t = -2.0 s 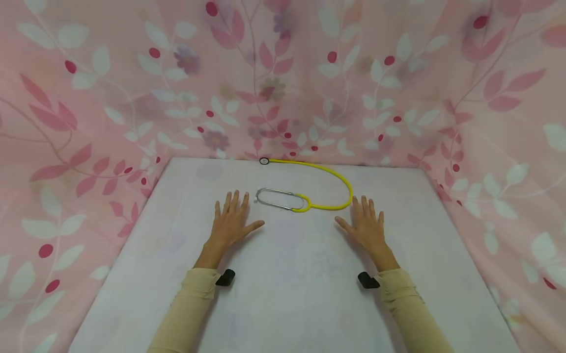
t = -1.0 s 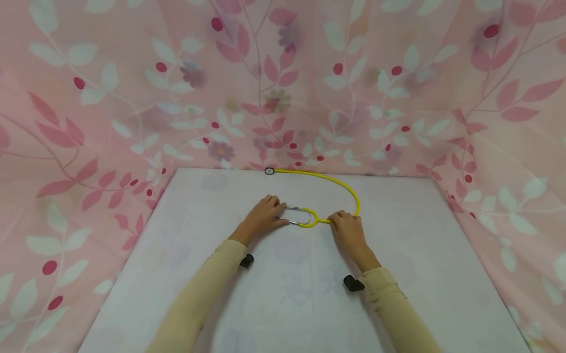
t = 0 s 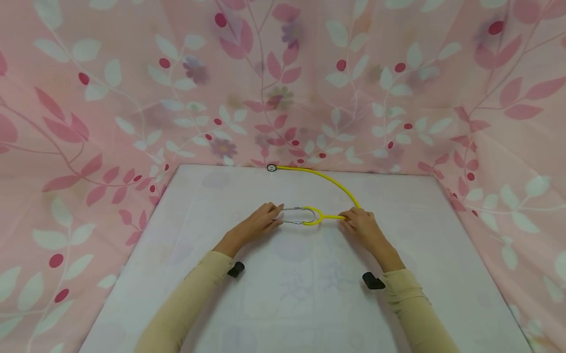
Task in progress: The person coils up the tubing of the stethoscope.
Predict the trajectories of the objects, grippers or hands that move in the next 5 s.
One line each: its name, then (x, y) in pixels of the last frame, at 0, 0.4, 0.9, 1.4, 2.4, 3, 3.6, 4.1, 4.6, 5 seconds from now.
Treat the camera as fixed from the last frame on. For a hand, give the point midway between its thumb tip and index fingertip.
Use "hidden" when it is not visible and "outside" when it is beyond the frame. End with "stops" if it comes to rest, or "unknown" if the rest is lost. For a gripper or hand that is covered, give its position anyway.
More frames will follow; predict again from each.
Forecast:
yellow stethoscope: (321, 217) (322, 216) (322, 222) (321, 221) (303, 209) (299, 214) (307, 223) (307, 228) (307, 219) (307, 209)
left hand: (280, 216) (282, 217) (299, 227) (301, 225) (286, 210) (289, 218) (293, 225) (292, 234) (292, 223) (289, 214)
right hand: (340, 221) (345, 207) (309, 213) (302, 217) (293, 241) (294, 231) (299, 211) (300, 209) (302, 211) (295, 226)

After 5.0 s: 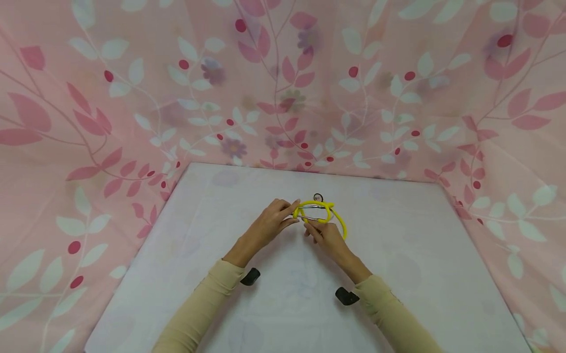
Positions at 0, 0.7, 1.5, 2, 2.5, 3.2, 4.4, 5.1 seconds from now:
yellow stethoscope: (316, 210) (309, 215) (314, 226) (317, 227) (317, 226) (305, 210) (314, 227) (319, 233)
left hand: (298, 213) (291, 212) (303, 229) (304, 229) (303, 230) (293, 211) (304, 229) (305, 233)
right hand: (303, 226) (303, 245) (307, 213) (311, 209) (311, 211) (301, 233) (312, 217) (316, 218)

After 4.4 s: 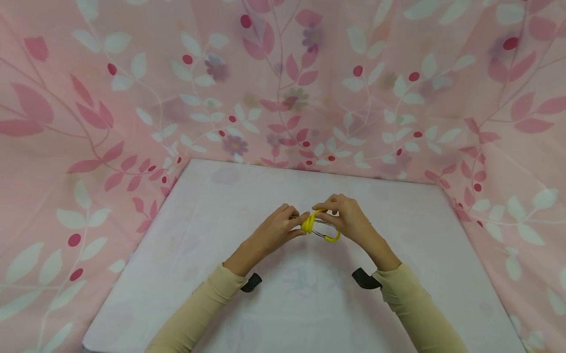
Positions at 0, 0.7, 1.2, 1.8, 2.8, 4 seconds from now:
yellow stethoscope: (315, 226) (320, 232) (316, 216) (306, 210) (302, 223) (305, 220)
left hand: (305, 227) (306, 232) (303, 216) (295, 209) (294, 224) (296, 221)
right hand: (313, 216) (317, 217) (313, 218) (300, 236) (302, 231) (312, 230)

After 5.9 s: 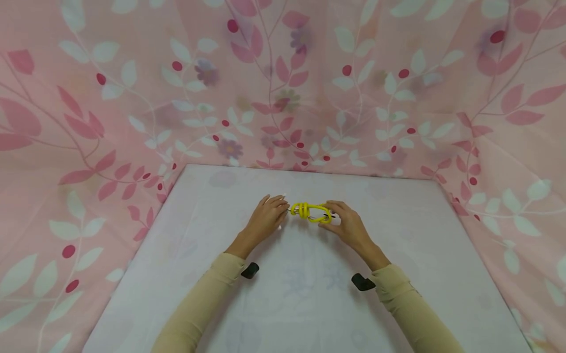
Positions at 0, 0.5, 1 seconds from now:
right hand: (319, 217) (319, 207) (319, 205)

